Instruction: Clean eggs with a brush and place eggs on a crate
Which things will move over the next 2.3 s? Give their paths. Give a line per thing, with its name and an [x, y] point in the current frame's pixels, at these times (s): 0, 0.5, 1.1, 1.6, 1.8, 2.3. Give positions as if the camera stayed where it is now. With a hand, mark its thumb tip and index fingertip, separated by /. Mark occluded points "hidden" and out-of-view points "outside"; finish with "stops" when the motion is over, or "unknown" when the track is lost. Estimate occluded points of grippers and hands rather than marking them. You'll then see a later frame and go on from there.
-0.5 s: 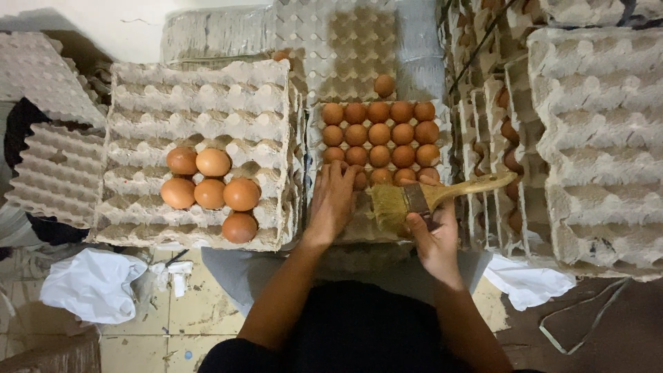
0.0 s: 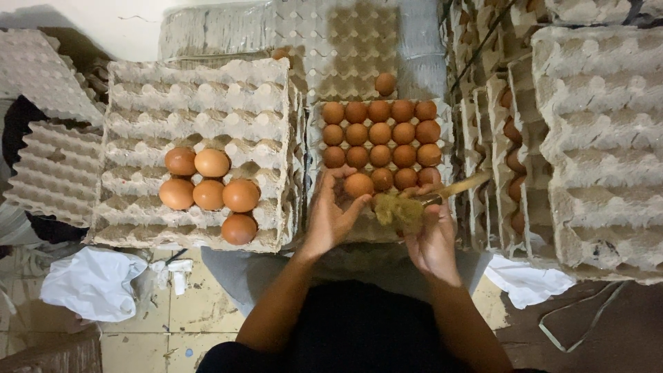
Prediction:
wooden-handled paintbrush: [425, 200] [429, 198] [426, 212] [419, 223] stops
brown egg: [358, 185] [364, 209] [356, 205] stops
left hand: [368, 195]/[353, 171] [370, 223]/[363, 193] [351, 206]/[364, 186] [350, 200]/[362, 181] [357, 211]/[364, 187] [351, 202]/[361, 184]
right hand: [439, 202]/[426, 188] [409, 201]/[433, 179] [400, 215]/[421, 194] [385, 229]/[398, 207] [394, 216]/[405, 199] [392, 224]/[401, 208]

